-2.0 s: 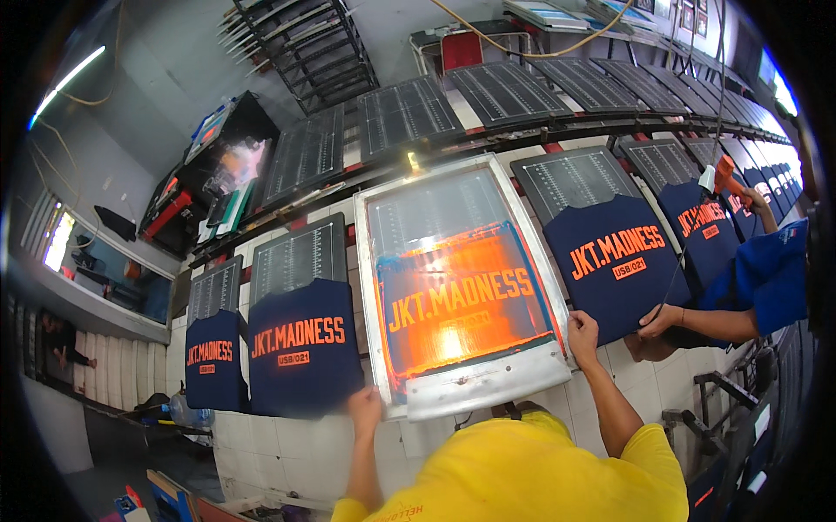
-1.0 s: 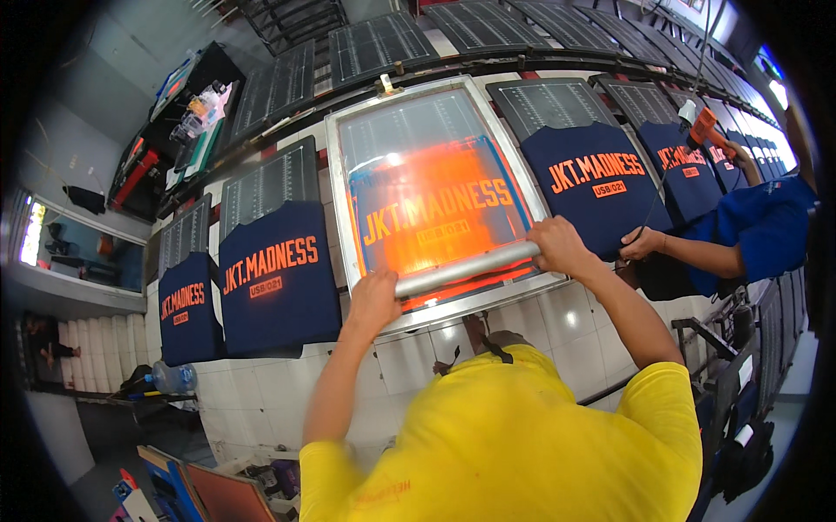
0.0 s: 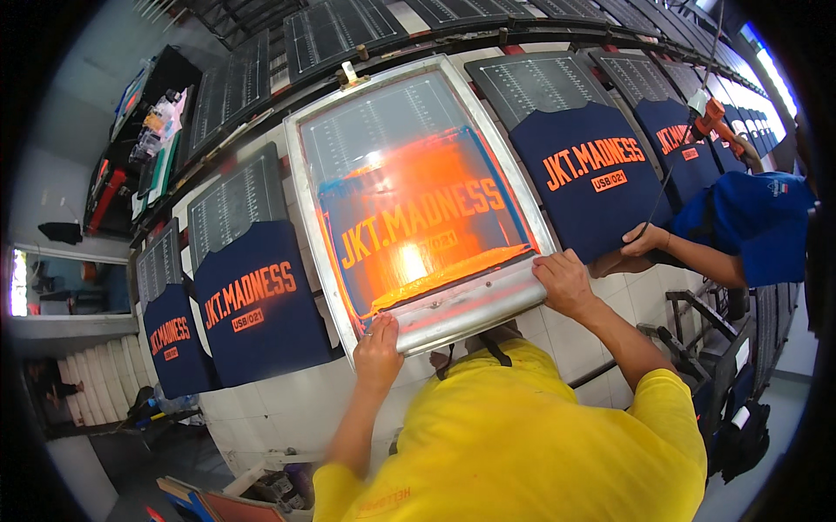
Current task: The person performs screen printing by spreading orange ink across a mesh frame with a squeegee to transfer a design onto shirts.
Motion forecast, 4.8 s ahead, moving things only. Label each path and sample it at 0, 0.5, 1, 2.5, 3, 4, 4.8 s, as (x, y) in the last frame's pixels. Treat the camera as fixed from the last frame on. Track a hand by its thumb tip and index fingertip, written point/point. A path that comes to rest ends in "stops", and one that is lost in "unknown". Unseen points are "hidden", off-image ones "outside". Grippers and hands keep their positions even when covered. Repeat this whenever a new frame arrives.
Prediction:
long metal-handled squeegee: (464, 308) (431, 206) (416, 220) (423, 237) (443, 291) (402, 181) (450, 318)
left hand: (387, 341)/(392, 320) (358, 256)/(360, 236) (339, 269)/(342, 250) (338, 278)/(344, 258) (364, 328)/(371, 307) (320, 221)/(324, 209) (385, 359)/(388, 335)
right hand: (546, 281)/(539, 270) (500, 178)/(495, 169) (496, 189)/(491, 180) (506, 220)/(501, 210) (527, 273)/(520, 260) (492, 153)/(489, 144) (527, 315)/(525, 288)

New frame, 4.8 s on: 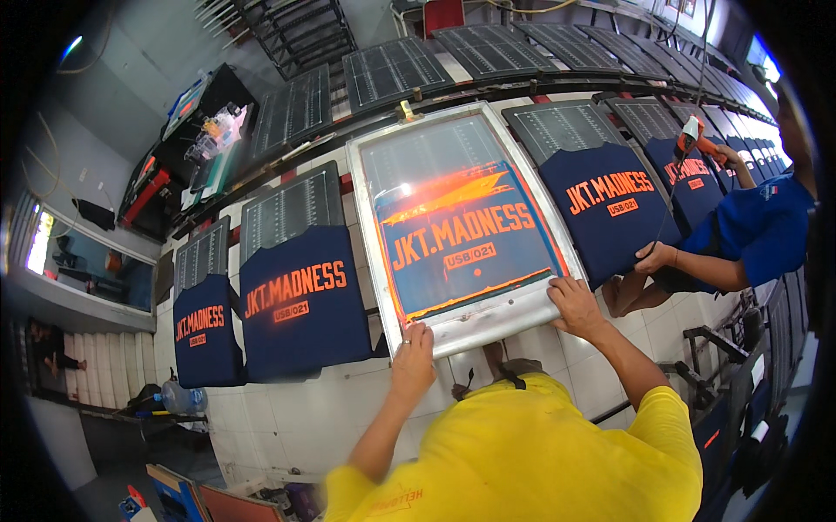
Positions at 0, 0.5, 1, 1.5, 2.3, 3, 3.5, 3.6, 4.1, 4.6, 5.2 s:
aluminium mesh printing screen frame: (455, 224) (453, 223) (454, 224) (454, 225) (452, 221) (328, 275) (310, 269) (309, 269) (302, 272) stops
long metal-handled squeegee: (486, 320) (489, 325) (490, 328) (489, 330) (489, 335) (357, 380) (336, 366) (335, 364) (332, 369) stops
left hand: (422, 357)/(429, 332) (401, 336)/(381, 317) (385, 327)/(382, 327) (381, 326)/(383, 330) (369, 331)/(374, 329) (263, 366)/(271, 368) (250, 354)/(257, 358) (249, 353)/(257, 356) (248, 354)/(255, 356) (250, 352)/(254, 353) (244, 352)/(249, 358)
right hand: (554, 322)/(553, 294) (567, 273)/(572, 256) (574, 251)/(574, 248) (571, 248)/(571, 250) (576, 249)/(578, 265) (441, 301)/(445, 314) (410, 297)/(416, 309) (410, 296)/(416, 307) (404, 301)/(409, 312) (400, 301)/(404, 308) (395, 304)/(399, 313)

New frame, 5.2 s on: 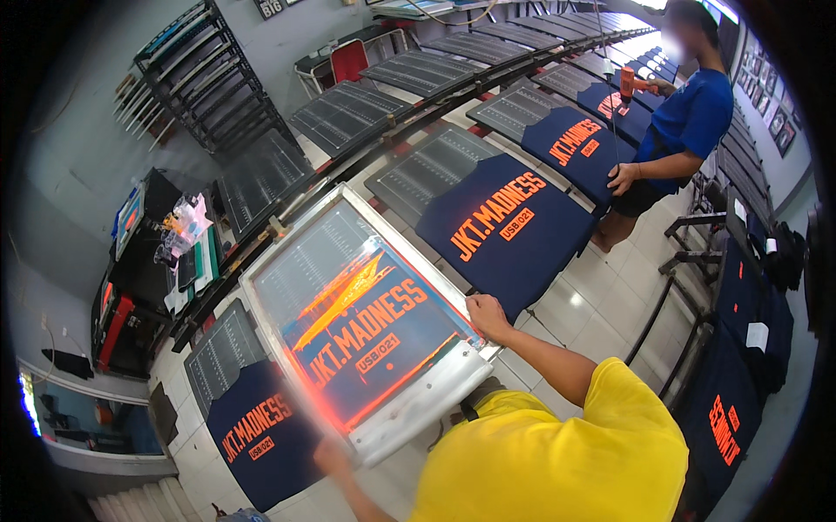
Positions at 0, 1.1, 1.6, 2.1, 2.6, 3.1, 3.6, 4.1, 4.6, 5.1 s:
long metal-handled squeegee: (422, 406) (429, 397) (417, 374) (344, 292) (350, 298) (406, 363) (363, 291) (363, 294) (431, 380) (440, 393)
left hand: (325, 437)/(331, 441) (376, 456)/(388, 460) (425, 418)/(443, 419) (431, 421)/(443, 428) (432, 422)/(442, 432) (429, 423)/(440, 432) (432, 425)/(443, 433) (426, 428)/(439, 439) (429, 425)/(438, 432) (431, 429)/(435, 426)
right hand: (472, 299)/(475, 308) (456, 400)/(430, 387) (430, 376)/(418, 368) (352, 298)/(345, 291) (357, 302)/(349, 293) (414, 360)/(405, 355) (373, 291)/(366, 284) (371, 293)/(367, 286) (444, 378)/(434, 369) (457, 410)/(441, 386)

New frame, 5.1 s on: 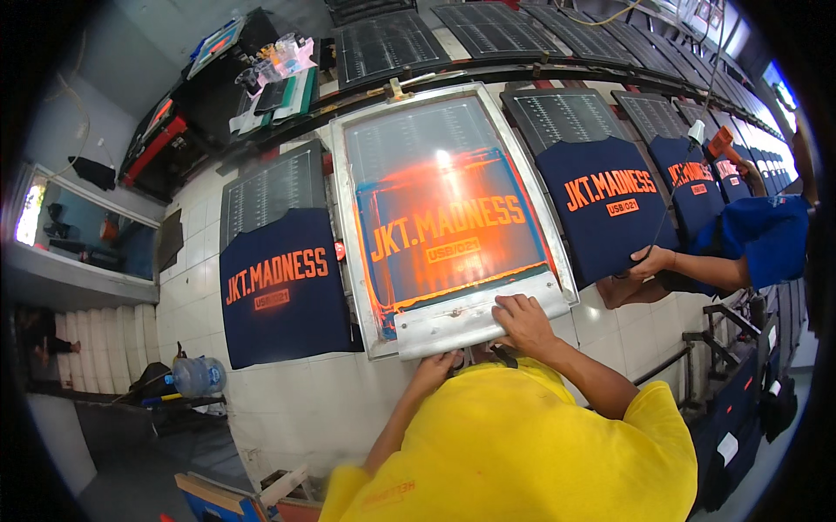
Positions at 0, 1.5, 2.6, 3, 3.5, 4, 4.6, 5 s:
long metal-handled squeegee: (481, 320) (479, 319) (474, 304) (476, 313) (461, 234) (442, 202) (470, 322) (447, 254)
left hand: (455, 351)/(457, 351) (361, 329)/(354, 324) (401, 329)/(406, 310) (401, 334)/(409, 317) (387, 264)/(393, 247) (370, 236)/(374, 221) (391, 351)/(398, 335) (371, 280)/(378, 262)
right hand: (496, 344)/(497, 311) (556, 258)/(562, 244) (553, 296)/(550, 285) (556, 302)/(550, 289) (531, 221)/(526, 208) (513, 183)/(508, 175) (546, 303)/(538, 293) (523, 244)/(516, 231)

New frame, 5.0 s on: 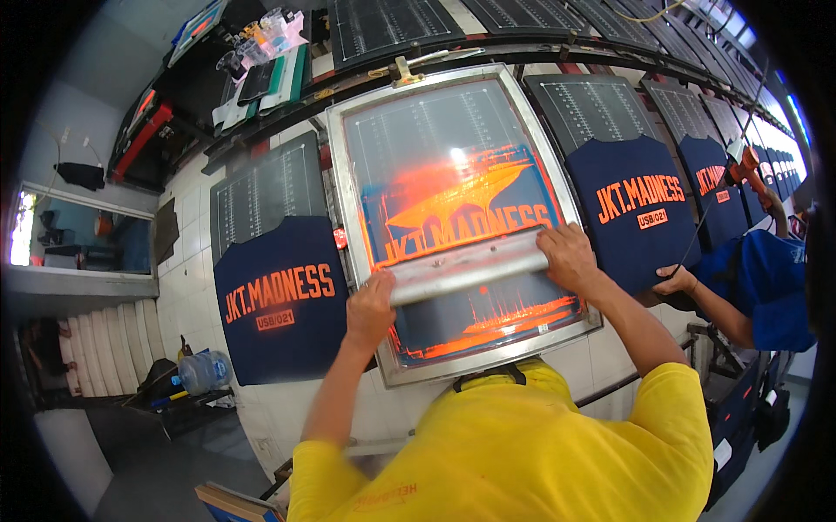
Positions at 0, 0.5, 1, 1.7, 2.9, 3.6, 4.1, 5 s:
long metal-handled squeegee: (466, 266) (449, 199) (486, 327) (456, 209) (487, 335) stops
left hand: (383, 297)/(391, 280) (364, 230)/(372, 215) (402, 356)/(410, 338) (376, 230)/(382, 219) (411, 367)/(418, 350) (390, 350)/(375, 332) (366, 327)/(365, 326) (360, 327)/(367, 327)
right hand: (550, 258)/(544, 244) (530, 190)/(526, 181) (568, 317)/(565, 308) (535, 197)/(534, 186) (568, 324)/(565, 317) (591, 277)/(594, 264) (585, 255)/(584, 258) (587, 254)/(583, 268)

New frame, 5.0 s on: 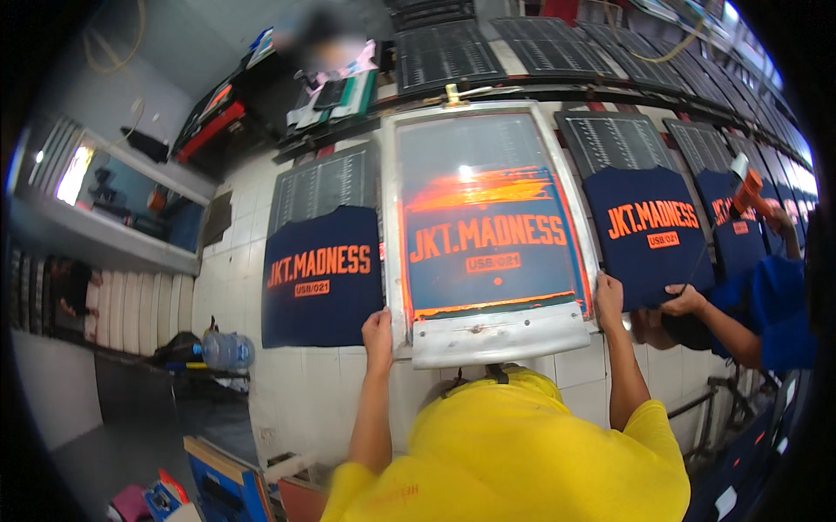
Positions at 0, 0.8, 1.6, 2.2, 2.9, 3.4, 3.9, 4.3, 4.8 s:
aluminium mesh printing screen frame: (485, 227) (378, 243) (333, 248) (332, 250) (336, 251) (337, 250) (336, 250) (312, 254) (305, 259)
long metal-handled squeegee: (500, 337) (384, 357) (330, 344) (325, 347) (324, 348) (320, 347) (320, 347) (320, 347) (319, 334)
left hand: (386, 309)/(392, 312) (298, 324)/(304, 327) (267, 316)/(273, 323) (265, 318)/(272, 322) (267, 318)/(274, 325) (263, 321)/(269, 330) (263, 322)/(268, 333) (259, 317)/(266, 319) (298, 375)/(307, 382)
right hand: (601, 273)/(596, 287) (504, 302)/(502, 317) (432, 297)/(434, 307) (427, 299)/(429, 308) (417, 297)/(420, 303) (411, 300)/(415, 302) (410, 303)/(417, 296) (378, 309)/(382, 292) (339, 349)/(326, 334)

